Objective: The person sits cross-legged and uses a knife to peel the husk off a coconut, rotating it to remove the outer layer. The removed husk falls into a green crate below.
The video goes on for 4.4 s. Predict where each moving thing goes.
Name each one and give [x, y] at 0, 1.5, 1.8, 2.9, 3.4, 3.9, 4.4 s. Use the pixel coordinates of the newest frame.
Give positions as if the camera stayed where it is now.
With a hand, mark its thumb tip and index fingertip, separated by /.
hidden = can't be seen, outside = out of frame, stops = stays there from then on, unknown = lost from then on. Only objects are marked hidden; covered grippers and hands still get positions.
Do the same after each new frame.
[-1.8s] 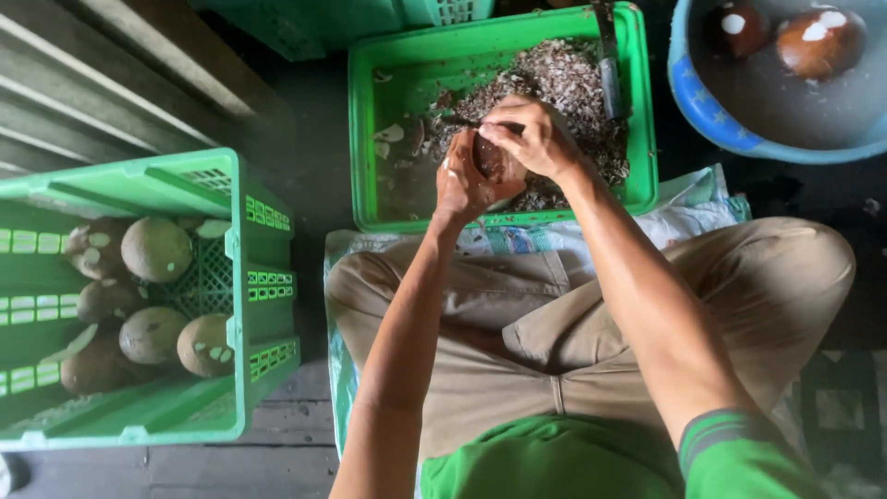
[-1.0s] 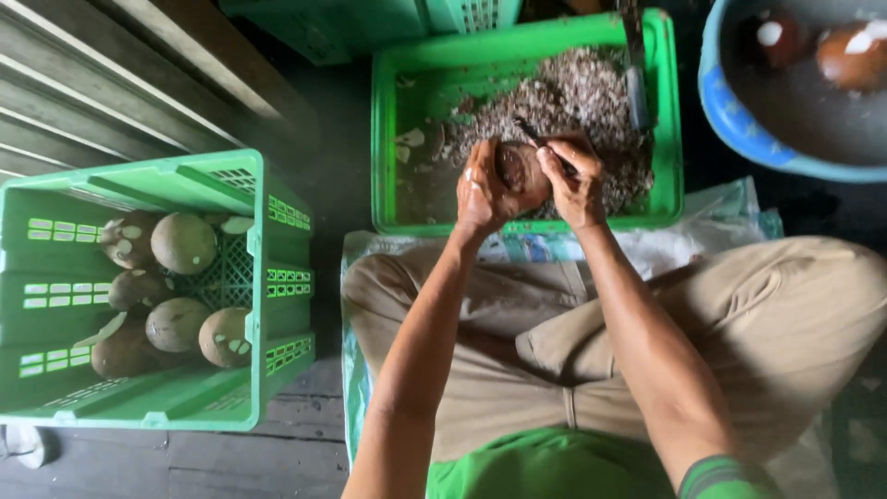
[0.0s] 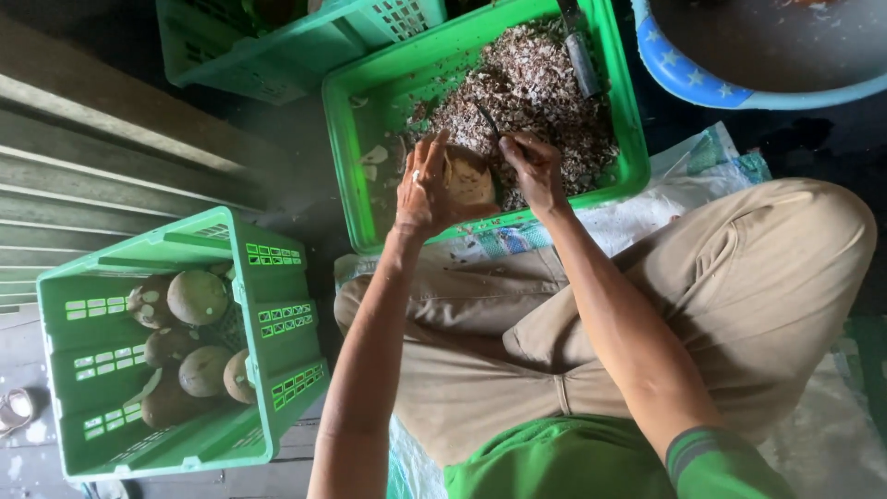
small curved-blade knife: [499, 134] [465, 143] [473, 141] [507, 123] [499, 130] [468, 141] [479, 137]
left hand: [492, 221]/[447, 133] [482, 183]/[451, 141] [476, 189]/[447, 141] [482, 224]/[459, 138] [480, 212]/[458, 141] [486, 206]/[464, 143] [486, 182]/[459, 134]
right hand: [504, 144]/[499, 143] [462, 153]/[465, 151] [471, 150]/[472, 147] [513, 134]/[510, 141] [501, 135]/[502, 129] [475, 149]/[477, 146] [482, 140]/[482, 136]

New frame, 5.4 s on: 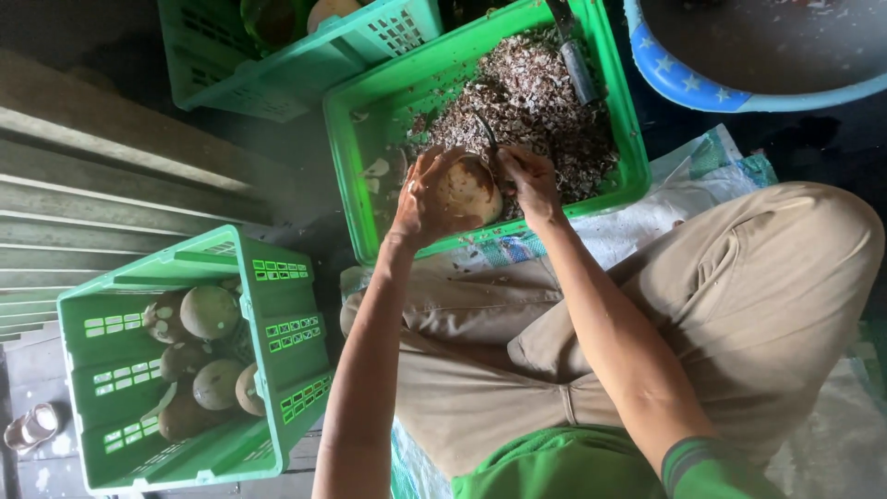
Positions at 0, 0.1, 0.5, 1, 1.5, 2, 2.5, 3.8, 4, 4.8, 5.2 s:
small curved-blade knife: [495, 147] [493, 148] [496, 146] [463, 156] [457, 151] [471, 144] [497, 146] [462, 171] [460, 170] [505, 138] [457, 166]
left hand: [481, 231]/[462, 150] [485, 227]/[452, 140] [499, 210]/[458, 154] [501, 206]/[458, 153] [504, 209]/[457, 155] [500, 208]/[459, 156] [501, 216]/[449, 149] [491, 206]/[465, 164] [495, 204]/[463, 159] [502, 212]/[458, 151] [494, 207]/[466, 159]
right hand: [497, 155]/[493, 152] [495, 154]/[491, 151] [500, 152]/[497, 149] [465, 161]/[464, 160] [461, 157]/[461, 156] [475, 150]/[472, 145] [500, 149]/[496, 149] [461, 176]/[463, 171] [460, 173]/[459, 169] [509, 147]/[505, 146] [463, 172]/[461, 170]

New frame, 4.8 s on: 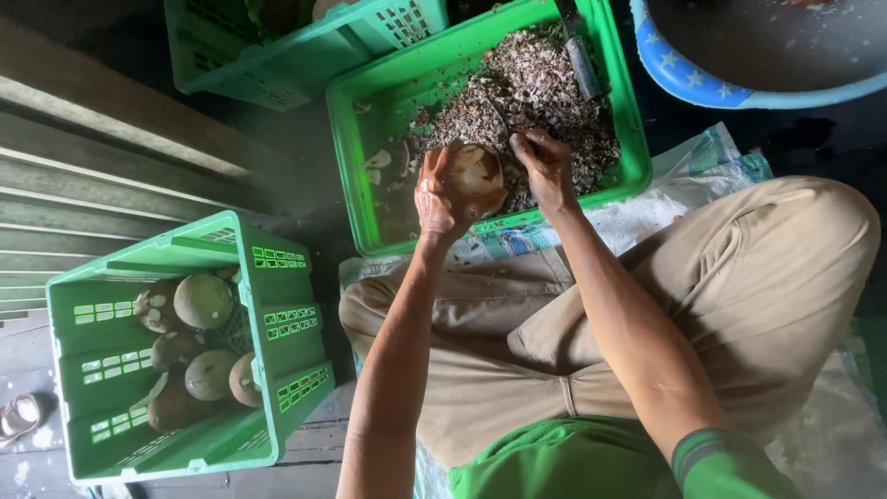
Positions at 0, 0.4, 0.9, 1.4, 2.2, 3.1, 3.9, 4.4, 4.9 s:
small curved-blade knife: [509, 130] [461, 155] [457, 161] [464, 167] [477, 136] [517, 140] [494, 137] [513, 127] [480, 144]
left hand: [504, 203]/[462, 141] [496, 198]/[469, 150] [490, 196]/[458, 132] [490, 186]/[464, 142] [502, 195]/[464, 146] [498, 199]/[461, 141] [498, 204]/[472, 142] [494, 204]/[480, 149] [478, 186]/[474, 146]
right hand: [512, 138]/[508, 138] [466, 161]/[465, 160] [458, 165]/[459, 163] [468, 175]/[469, 169] [485, 145]/[482, 139] [514, 142]/[508, 138] [496, 142]/[491, 140] [512, 133]/[506, 130] [482, 151]/[481, 148]

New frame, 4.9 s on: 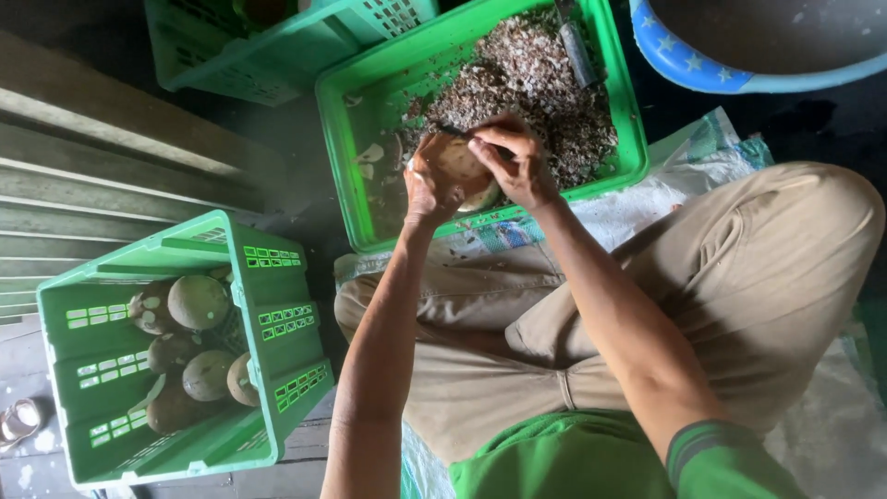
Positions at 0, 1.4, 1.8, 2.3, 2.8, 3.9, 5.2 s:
small curved-blade knife: [468, 136] [502, 115] [462, 133] [465, 122] [500, 120] [459, 131] [463, 131]
left hand: [469, 179]/[463, 137] [487, 188]/[449, 138] [489, 189]/[458, 141] [490, 182]/[459, 138] [494, 207]/[442, 130] [490, 190]/[448, 133] [495, 192]/[453, 138]
right hand: [471, 143]/[470, 140] [501, 122]/[497, 120] [468, 140]/[467, 136] [475, 127]/[471, 125] [504, 129]/[501, 126] [461, 137]/[461, 133] [467, 137]/[467, 131]

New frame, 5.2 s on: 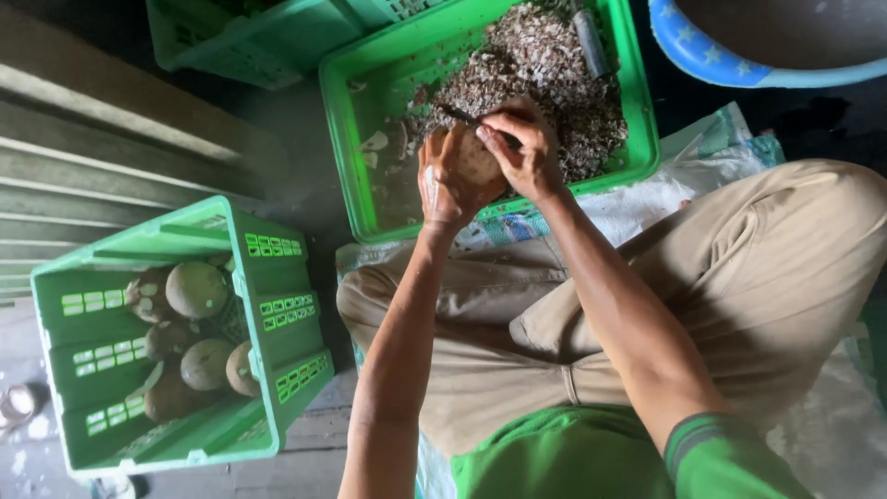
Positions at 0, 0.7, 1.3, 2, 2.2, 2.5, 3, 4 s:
small curved-blade knife: [475, 122] [475, 120] [524, 100] [515, 111] [530, 100] [512, 111] [508, 113] [460, 138]
left hand: [505, 185]/[464, 129] [505, 185]/[464, 124] [500, 190]/[459, 127] [501, 192]/[457, 127] [501, 195]/[455, 116] [497, 190]/[461, 110] [491, 194]/[463, 126] [500, 177]/[468, 129]
right hand: [480, 128]/[479, 122] [480, 126]/[482, 122] [525, 110]/[517, 108] [518, 122]/[513, 119] [529, 108]/[525, 104] [513, 123]/[514, 120] [507, 125]/[505, 122] [469, 140]/[469, 135]

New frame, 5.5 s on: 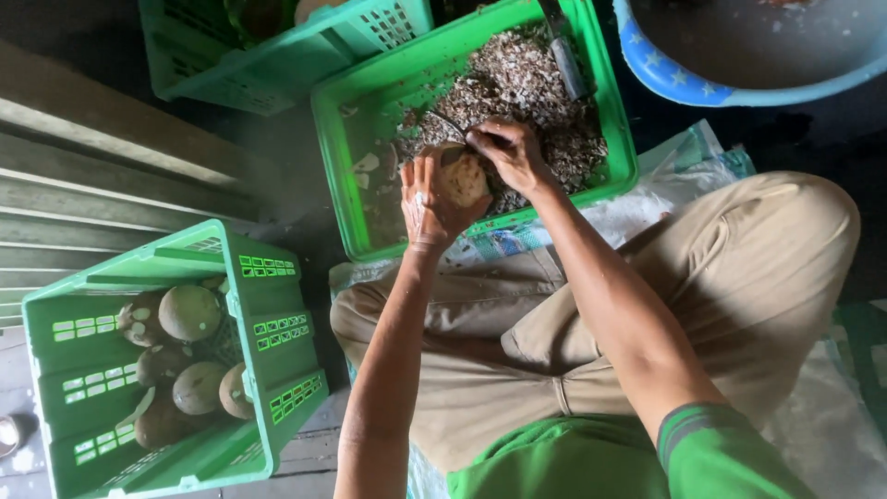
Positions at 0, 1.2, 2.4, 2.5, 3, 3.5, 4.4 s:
small curved-blade knife: [463, 134] [456, 151] [514, 122] [503, 128] [485, 142] [477, 148] [439, 152]
left hand: [486, 203]/[443, 154] [484, 202]/[449, 154] [478, 208]/[442, 147] [485, 204]/[439, 147] [479, 211]/[426, 145] [486, 217]/[436, 144] [483, 205]/[449, 151]
right hand: [468, 137]/[467, 138] [459, 155]/[458, 148] [511, 133]/[510, 128] [506, 141]/[506, 136] [488, 148]/[485, 142] [478, 156]/[475, 149] [452, 154]/[450, 153]

